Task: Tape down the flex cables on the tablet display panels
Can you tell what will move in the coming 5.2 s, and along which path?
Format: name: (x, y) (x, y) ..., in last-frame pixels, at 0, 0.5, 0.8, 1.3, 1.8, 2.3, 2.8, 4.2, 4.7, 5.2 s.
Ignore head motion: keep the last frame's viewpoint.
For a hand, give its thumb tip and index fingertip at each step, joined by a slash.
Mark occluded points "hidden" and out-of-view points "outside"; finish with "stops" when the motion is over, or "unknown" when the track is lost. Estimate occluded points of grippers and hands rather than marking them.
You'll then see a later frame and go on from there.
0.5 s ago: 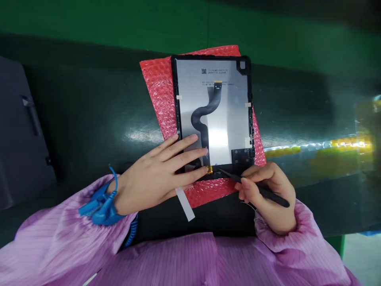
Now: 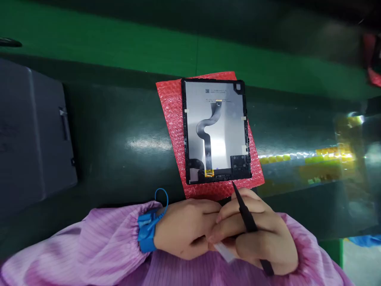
tablet display panel: (216, 130) (216, 130) (216, 130) (216, 130) (219, 105) outside hidden hidden hidden hidden
red bubble wrap bag: (208, 137) (208, 137) (208, 137) (208, 137) (215, 114) outside hidden hidden hidden hidden
tablet display panel: (377, 56) (377, 56) (377, 56) (377, 56) (377, 56) outside (379, 42) hidden (196, 118) (193, 119)
red bubble wrap bag: (373, 64) (373, 64) (373, 64) (373, 64) (373, 64) (368, 56) (347, 59) hidden (187, 124) (186, 128)
black tweezers: (250, 225) (228, 138) (225, 127) (232, 92) (304, 112) (361, 55) (337, 52) (311, 132) (301, 138) (306, 144)
white tape strip: (224, 251) (184, 147) (174, 135) hidden (206, 92) outside hidden hidden hidden hidden
left hand: (220, 242)/(221, 242) (180, 167)/(196, 170) (182, 156)/(196, 145) (191, 160)/(199, 145) (208, 157)/(227, 141) (155, 37)/(144, 11) (295, 126)/(298, 123) unknown
right hand: (219, 250)/(233, 268) (197, 143)/(223, 141) (196, 134)/(222, 131) (196, 115)/(222, 105) (291, 109)/(302, 110) (333, 77)/(328, 75) (315, 65)/(314, 62) (317, 124)/(294, 117) (282, 127)/(282, 131) (288, 132)/(286, 137)

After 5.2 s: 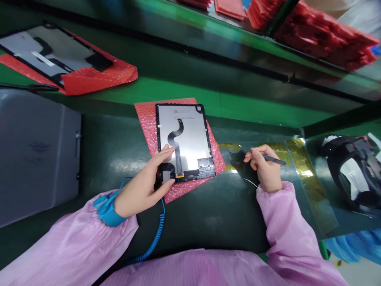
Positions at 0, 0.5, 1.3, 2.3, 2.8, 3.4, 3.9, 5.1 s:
tablet display panel: (184, 141) (186, 144) (186, 144) (186, 144) (186, 144) (186, 144) (186, 144) (197, 82)
red bubble wrap bag: (179, 148) (181, 149) (181, 149) (181, 149) (181, 149) (181, 149) (181, 149) (174, 90)
black tweezers: (266, 157) (221, 183) (210, 183) (225, 178) (212, 205) (188, 141) (185, 135) (273, 160)
white tape strip: hidden hidden hidden hidden (106, 265) (74, 151) (110, 136) (190, 84)
small amber tape piece: hidden (189, 175) (182, 177) stops
left hand: (171, 180)/(174, 149) (170, 187)/(184, 172) (168, 184)/(182, 169) outside/(77, 236) (133, 253)/(157, 239) (166, 196)/(182, 197) (163, 169)/(175, 159) (195, 109)/(196, 92)
right hand: (252, 149)/(253, 153) (205, 178)/(208, 181) (192, 178)/(197, 182) (213, 171)/(214, 174) (193, 201)/(193, 197) (163, 149)/(186, 143) (163, 141)/(181, 138) (258, 157)/(269, 153)

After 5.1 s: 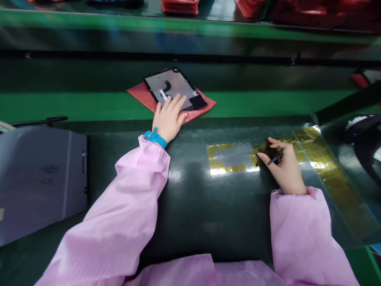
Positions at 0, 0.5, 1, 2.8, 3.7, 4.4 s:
tablet display panel: (175, 90) outside stops
red bubble wrap bag: (171, 97) outside stops
black tweezers: (276, 156) (301, 155) (254, 154) hidden (273, 150) (237, 156)
white tape strip: (163, 95) (149, 87) stops
white tape strip: hidden hidden hidden outside (180, 184) (176, 186)
left hand: (186, 114)/(185, 97) (220, 166)/(228, 150) (215, 186)/(224, 171) outside (180, 207)/(195, 202) (177, 211)/(191, 203)
right hand: (259, 155)/(271, 149) (300, 143)/(284, 143) (240, 148)/(244, 154) unknown

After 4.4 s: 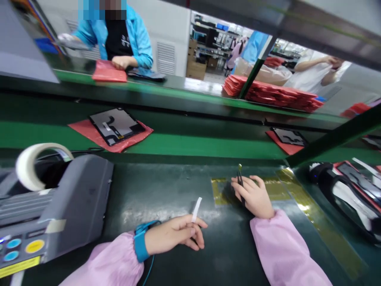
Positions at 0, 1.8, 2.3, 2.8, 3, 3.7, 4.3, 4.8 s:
tablet display panel: (289, 137) (289, 137) (289, 137) (269, 133) (266, 133) (206, 153) (239, 157) (253, 174)
red bubble wrap bag: (286, 142) (286, 142) (286, 142) (266, 138) (263, 138) (205, 166) (198, 167) (205, 193)
black tweezers: (241, 187) hidden (233, 178) (225, 170) (221, 167) (210, 155) (270, 138) (285, 154)
white tape strip: (196, 209) (190, 210) (187, 205) (184, 188) (184, 180) (170, 156) (152, 145) (207, 190)
small amber tape piece: (240, 168) hidden (231, 160) hidden hidden hidden hidden hidden
left hand: (200, 231)/(207, 229) (191, 246)/(207, 210) (189, 225)/(201, 202) (189, 209)/(197, 195) (191, 199)/(197, 188) (198, 166)/(185, 152) (175, 150)/(168, 142) (196, 212)/(211, 198)

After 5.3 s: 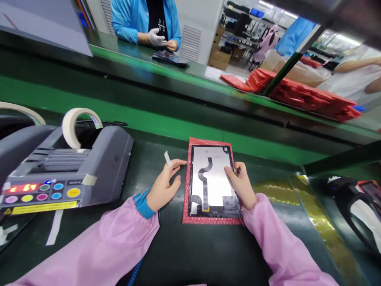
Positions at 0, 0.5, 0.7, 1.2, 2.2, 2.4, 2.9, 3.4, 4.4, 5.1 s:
black tweezers: (236, 169) (255, 190) (243, 203) (241, 213) (235, 214) (232, 215) (236, 215) (236, 210) (237, 215) (241, 214)
white tape strip: (168, 159) (194, 179) (205, 187) (207, 190) (204, 177) (205, 182) (203, 172) (201, 180) (209, 194) (227, 216)
small amber tape piece: hidden (229, 183) (215, 198) (210, 206) (201, 212) (202, 215) (208, 215) (210, 207) stops
left hand: (180, 178)/(184, 163) (185, 193)/(200, 188) (190, 207)/(211, 202) (196, 211)/(215, 202) (196, 212)/(207, 197) (195, 214)/(206, 206) (204, 210)/(207, 188) (198, 199)/(204, 202) (198, 206)/(209, 204) (211, 246)/(226, 250)
right hand: (227, 165)/(229, 159) (260, 182)/(242, 184) (240, 195)/(234, 201) (239, 206)/(240, 213) (229, 218)/(229, 215) (224, 218)/(225, 217) (229, 215)/(231, 215) (229, 205)/(231, 213) (226, 210)/(230, 217) (223, 231)/(240, 239)

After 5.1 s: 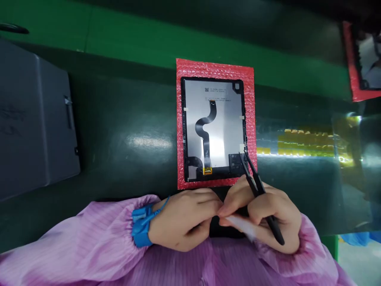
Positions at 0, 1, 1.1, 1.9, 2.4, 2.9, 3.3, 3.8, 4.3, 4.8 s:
tablet display panel: (214, 130) (214, 130) (214, 130) (214, 134) (188, 70) hidden hidden hidden hidden hidden
red bubble wrap bag: (216, 124) (216, 124) (216, 124) (216, 128) (186, 75) hidden hidden hidden hidden hidden
tablet display panel: (369, 57) (369, 57) (369, 57) (369, 57) (369, 57) (342, 34) (353, 9) (247, 157) (217, 137) (207, 136)
red bubble wrap bag: (363, 64) (363, 64) (363, 64) (363, 64) (363, 64) (333, 44) (341, 8) (251, 169) (217, 129) (206, 127)
black tweezers: (262, 199) (222, 123) (222, 123) (265, 120) (234, 61) (268, 74) (307, 89) outside (307, 143) (316, 154)
white tape strip: (240, 226) (171, 125) (175, 127) (187, 135) (160, 70) hidden hidden hidden hidden hidden
small amber tape piece: (207, 171) (207, 171) (207, 171) (205, 178) (188, 126) outside stops
left hand: (209, 221)/(227, 227) (185, 156)/(197, 146) (188, 155)/(198, 142) (203, 188)/(215, 165) (190, 162)/(199, 141) (180, 163)/(198, 150) (194, 147)/(201, 137) (180, 118)/(196, 131) (196, 179)/(198, 164) (176, 179)/(165, 148)
right hand: (227, 225)/(257, 241) (193, 133)/(220, 131) (192, 132)/(219, 129) (243, 119)/(265, 116) (215, 62)/(236, 53) (304, 60)/(309, 51) (316, 64)/(345, 40) (327, 132)/(359, 147) (321, 138)/(298, 133) (304, 142)/(301, 145)

